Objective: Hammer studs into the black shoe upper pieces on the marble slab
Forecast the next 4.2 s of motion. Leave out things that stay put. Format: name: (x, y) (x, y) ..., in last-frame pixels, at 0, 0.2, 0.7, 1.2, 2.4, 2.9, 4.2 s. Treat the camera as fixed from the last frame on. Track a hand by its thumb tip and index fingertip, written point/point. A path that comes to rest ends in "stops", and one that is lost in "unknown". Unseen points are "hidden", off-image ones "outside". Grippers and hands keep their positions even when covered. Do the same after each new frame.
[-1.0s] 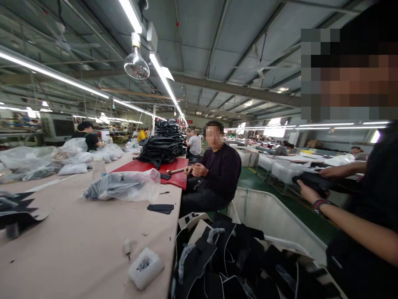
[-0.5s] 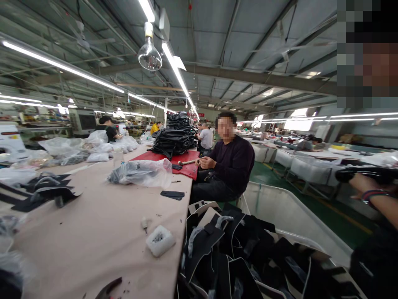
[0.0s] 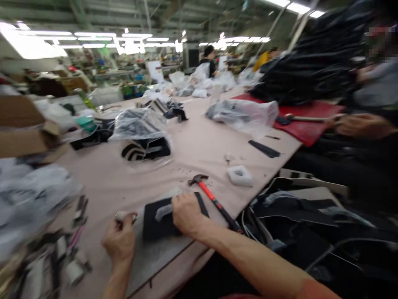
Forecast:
claw hammer with red and black handle: (211, 198) (211, 198) (211, 198) (211, 198) (211, 198) (208, 195) (193, 187)
metal punch with white wrapped grip: (120, 218) (121, 230) (155, 203) (155, 209) (157, 205) (162, 206) (163, 205)
black leather piece with plastic-wrapped tab: (167, 218) (179, 236) stops
left hand: (130, 211)/(129, 218) (131, 224)/(131, 225) (161, 202)/(159, 201) (161, 207)/(161, 206) (162, 204)/(162, 206) (165, 207)/(166, 208) (165, 209)/(167, 209)
right hand: (175, 213)/(174, 209) (172, 228)/(176, 217) (174, 229)/(170, 216) (169, 224)/(170, 217) (166, 227)/(171, 227) (204, 202)/(206, 194) (199, 194)/(205, 201)

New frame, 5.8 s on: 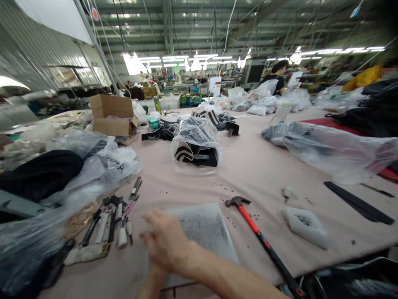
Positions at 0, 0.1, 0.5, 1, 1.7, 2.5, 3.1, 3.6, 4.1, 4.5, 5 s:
claw hammer with red and black handle: (251, 223) (251, 223) (251, 223) (251, 223) (251, 223) (251, 223) (251, 223) (251, 223) (251, 223) (251, 223) (256, 233)
metal punch with white wrapped grip: hidden (168, 220) (170, 216) (171, 216) (172, 215) (171, 216) (172, 216) (199, 208) (201, 211) (202, 210) (204, 214)
black leather piece with plastic-wrapped tab: hidden hidden (200, 153) (200, 166) (196, 194) (203, 215) (211, 250) (211, 255) (212, 254) (212, 253) (212, 258)
black leather piece with plastic-wrapped tab: hidden hidden hidden hidden (183, 179) (193, 185) stops
right hand: (141, 240)/(139, 225) (177, 199)/(176, 191) (200, 158)/(199, 144) (198, 166)/(198, 164) (203, 189)/(200, 181) (209, 211)/(209, 203) (204, 239)/(207, 222) (201, 242)/(207, 242) (204, 240)/(208, 242) (207, 241)/(208, 235) (252, 236)/(254, 236)

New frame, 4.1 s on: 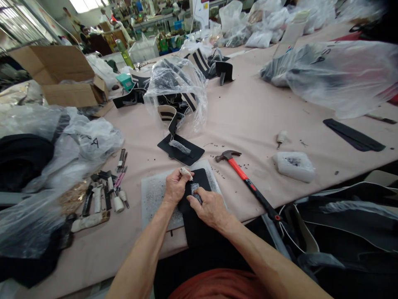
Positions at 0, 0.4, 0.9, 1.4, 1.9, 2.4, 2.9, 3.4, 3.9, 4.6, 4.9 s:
claw hammer with red and black handle: (243, 177) (243, 177) (241, 180) (210, 176) (228, 165) (243, 181) stops
metal punch with white wrapped grip: (185, 173) (187, 172) (189, 175) (188, 178) (190, 175) (190, 177) (139, 169) (170, 180) (170, 171) (177, 178) (177, 178)
black leather piece with plastic-wrapped tab: (199, 206) (198, 206) (198, 210) (198, 210) (198, 210) (199, 211) (188, 204) (196, 194) (191, 207) (194, 209) (194, 210)
left hand: (190, 173)/(190, 173) (191, 175)/(192, 175) (192, 179)/(194, 179) (192, 179)/(193, 180) (192, 179)/(194, 180) (192, 178)/(193, 178) (145, 167)/(147, 167) (175, 180)/(175, 181) (175, 171)/(176, 172) (182, 180)/(182, 179) (183, 180)/(183, 180)
right hand: (190, 197)/(196, 197) (193, 197)/(194, 192) (237, 185)/(239, 185) (219, 179)/(227, 186) (231, 176)/(237, 184) (203, 206)/(189, 203) (210, 190)/(208, 189) (208, 191)/(212, 176) (181, 203)/(183, 195) (177, 210)/(185, 194) (177, 212)/(184, 196)

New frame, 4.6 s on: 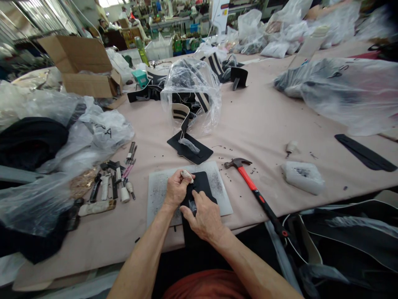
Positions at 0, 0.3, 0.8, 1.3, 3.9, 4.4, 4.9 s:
claw hammer with red and black handle: (249, 184) (249, 184) (250, 186) (213, 179) (243, 178) stops
metal punch with white wrapped grip: (186, 174) (186, 175) (191, 180) (189, 179) hidden (194, 178) (192, 179)
pink pen: (127, 170) (127, 170) (127, 170) (127, 170) outside hidden hidden
left hand: (191, 176)/(190, 176) (192, 177)/(191, 177) (193, 182)/(196, 181) (193, 182)/(196, 183) unknown
right hand: (184, 206)/(192, 191) (184, 207)/(191, 193) (250, 191)/(251, 190) (221, 181)/(227, 188) outside unknown

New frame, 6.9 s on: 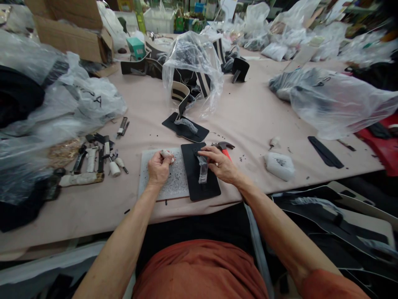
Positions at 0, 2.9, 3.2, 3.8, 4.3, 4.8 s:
metal punch with white wrapped grip: (165, 154) (159, 158) (169, 152) (190, 144) (191, 143) (199, 145)
black leather piece with plastic-wrapped tab: (185, 127) (194, 175) (195, 179) stops
left hand: (172, 153)/(170, 155) (170, 155)/(168, 156) (175, 152)/(170, 150) (195, 143)/(190, 143) (195, 144)/(193, 144) (199, 148)/(201, 147)
right hand: (211, 165)/(198, 156) (192, 169)/(193, 160) (192, 172)/(192, 164) (189, 173)/(191, 167) (193, 171)/(194, 166) (191, 180)/(193, 169)

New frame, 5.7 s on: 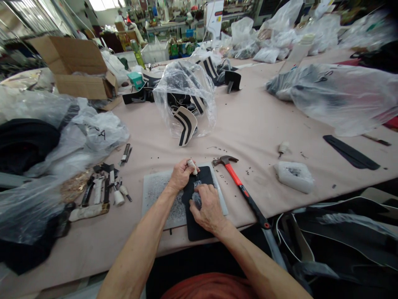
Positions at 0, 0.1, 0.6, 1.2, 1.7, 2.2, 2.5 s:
claw hammer with red and black handle: (237, 181) (237, 181) (237, 181) (236, 183) (238, 168) (273, 134) (234, 168)
left hand: (195, 167)/(195, 164) (196, 167)/(195, 164) (197, 168)/(194, 167) (198, 173)/(200, 173) stops
right hand: (194, 200)/(195, 195) (194, 200)/(195, 195) (194, 201)/(194, 195) (241, 191)/(243, 191) (239, 173)/(240, 181) (247, 165)/(251, 174) (239, 181)/(245, 188)

